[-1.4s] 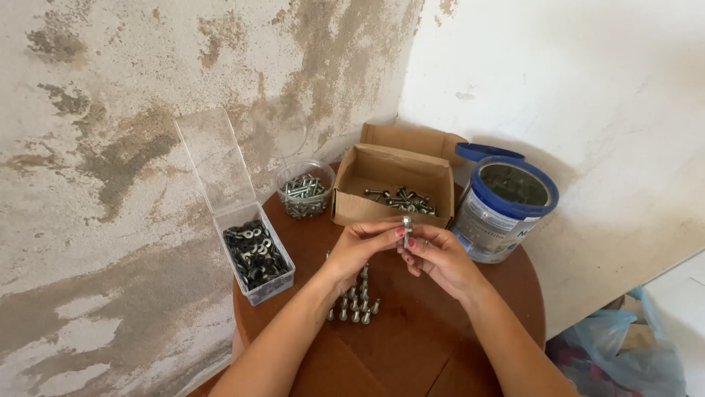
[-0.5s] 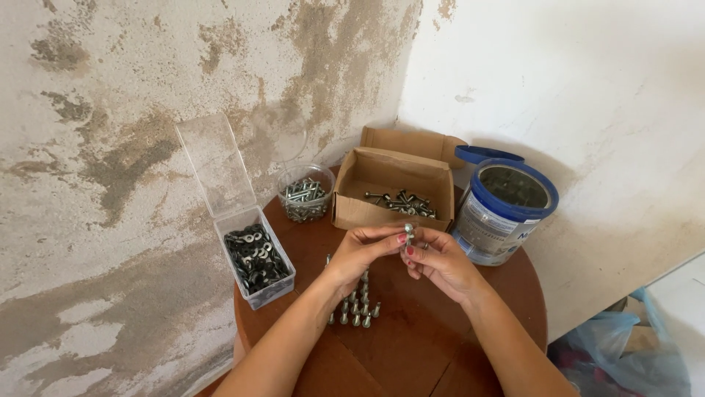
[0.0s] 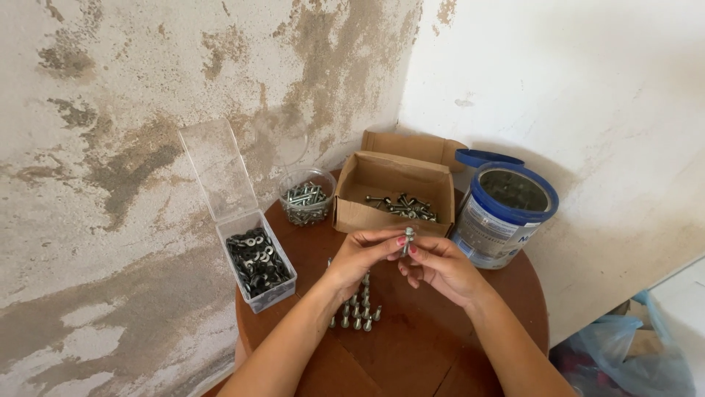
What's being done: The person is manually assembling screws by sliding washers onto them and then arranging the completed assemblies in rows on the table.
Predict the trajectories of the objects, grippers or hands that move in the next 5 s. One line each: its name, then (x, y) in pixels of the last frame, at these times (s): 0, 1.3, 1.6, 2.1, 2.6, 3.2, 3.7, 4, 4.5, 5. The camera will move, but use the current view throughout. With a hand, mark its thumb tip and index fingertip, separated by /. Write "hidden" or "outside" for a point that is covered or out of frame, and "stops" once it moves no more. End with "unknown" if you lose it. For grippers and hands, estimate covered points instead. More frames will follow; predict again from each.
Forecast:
right hand: (408, 247)/(394, 244) (405, 255)/(398, 246) (402, 257)/(394, 251) (396, 264)/(401, 252) (408, 250)/(395, 241) (409, 253)/(397, 238) (402, 261)/(397, 243) (405, 255)/(394, 240) (399, 262)/(403, 248) (407, 253)/(397, 239)

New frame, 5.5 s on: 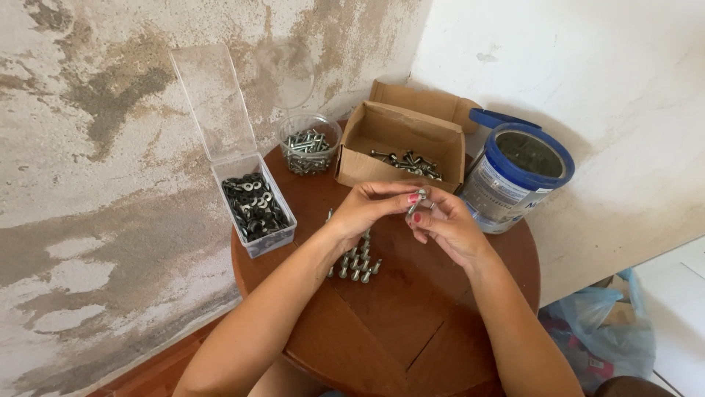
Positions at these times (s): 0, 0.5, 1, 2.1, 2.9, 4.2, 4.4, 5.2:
silver screw with fitted washer: (419, 201) (420, 199) (419, 199) (442, 169) hidden hidden hidden hidden
silver hex-head screw: (377, 266) (377, 266) (377, 266) (377, 266) (377, 266) (393, 237) stops
left hand: (417, 198)/(417, 185) (416, 198)/(416, 185) (418, 198)/(418, 185) (397, 181)/(396, 166) (383, 205)/(383, 196) (356, 168)/(357, 153) (275, 167)/(280, 164) (239, 181)/(245, 189)
right hand: (410, 216)/(407, 195) (408, 212)/(409, 200) (413, 212)/(405, 196) (450, 175)/(450, 170) (444, 178)/(443, 158) (394, 250)/(392, 238) (398, 239)/(394, 232) (391, 244)/(389, 237)

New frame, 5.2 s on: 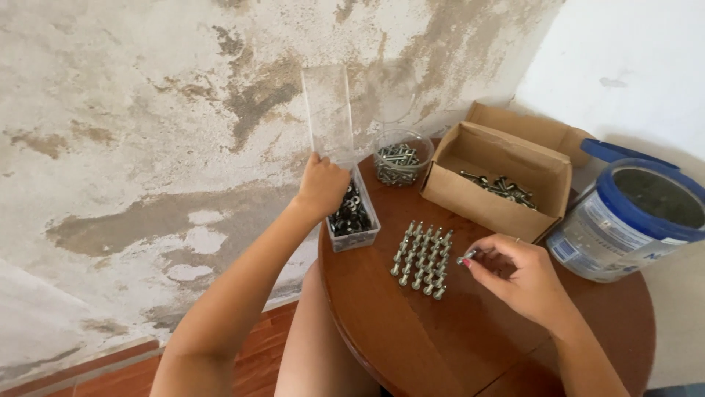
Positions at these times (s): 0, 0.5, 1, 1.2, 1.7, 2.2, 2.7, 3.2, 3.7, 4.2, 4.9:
silver hex-head screw: (468, 256) (494, 241) (520, 219) (521, 218) (519, 218) (519, 223) (511, 212) (513, 219) (510, 213) (512, 220) (511, 219)
metal and black rubber washer: hidden (489, 188) (506, 203) (506, 204) (508, 213) (508, 215) (497, 208) (501, 214) (498, 210) (502, 218) (501, 217)
left hand: (331, 183)/(334, 191) (492, 198)/(488, 178) (508, 204)/(509, 189) (504, 209)/(505, 190) (507, 220)/(511, 202) (507, 222)/(510, 207) (502, 219)/(503, 198) (506, 223)/(509, 203) (503, 222)/(504, 200) (506, 229)/(509, 209) (505, 226)/(508, 207)
right hand: (468, 266)/(467, 258) (486, 249)/(495, 240) (517, 226)/(521, 215) (518, 223)/(522, 211) (526, 219)/(542, 204) (534, 215)/(530, 210) (518, 222)/(519, 210) (533, 211)/(511, 238) (521, 220)/(520, 213) (533, 214)/(518, 237) (526, 221)/(522, 219)

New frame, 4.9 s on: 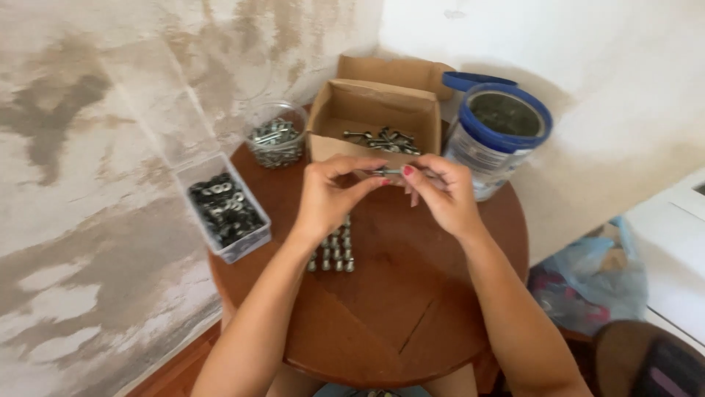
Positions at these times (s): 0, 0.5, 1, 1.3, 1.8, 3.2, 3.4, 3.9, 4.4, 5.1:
right hand: (407, 169)/(404, 168) (400, 178)/(405, 153) (405, 171)/(404, 165) (412, 162)/(402, 179) (404, 173)/(405, 161) (406, 170)/(405, 158) (407, 170)/(405, 162) (412, 156)/(413, 201) (403, 171)/(405, 158) (411, 159)/(410, 195)

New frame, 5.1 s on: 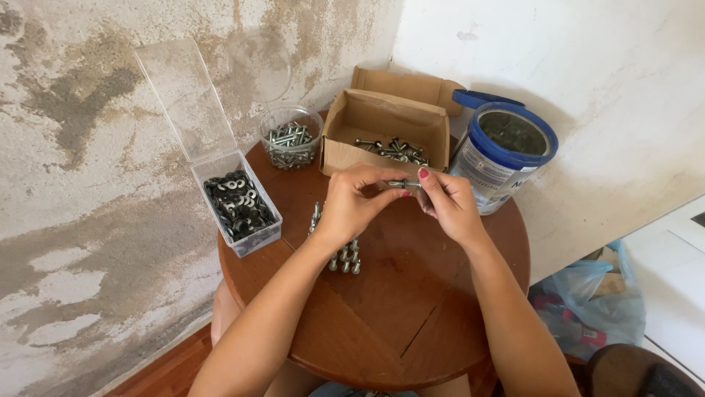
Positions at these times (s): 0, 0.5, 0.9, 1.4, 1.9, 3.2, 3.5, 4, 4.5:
right hand: (421, 170)/(417, 205) (412, 181)/(415, 170) (419, 175)/(413, 177) (422, 168)/(418, 204) (413, 180)/(413, 172) (411, 183)/(412, 170) (414, 180)/(410, 177) (420, 172)/(414, 203) (411, 181)/(408, 177)

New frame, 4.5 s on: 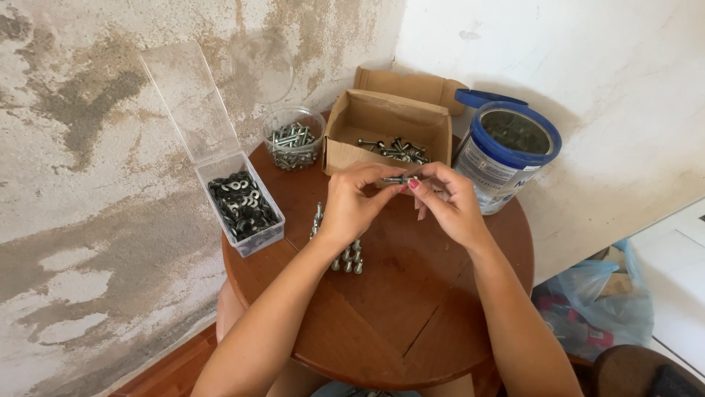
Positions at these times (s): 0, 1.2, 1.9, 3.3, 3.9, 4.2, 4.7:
right hand: (413, 181)/(411, 177) (417, 177)/(409, 186) (413, 181)/(412, 175) (413, 182)/(409, 176) (418, 170)/(412, 205) (415, 173)/(408, 189) (416, 171)/(413, 204)

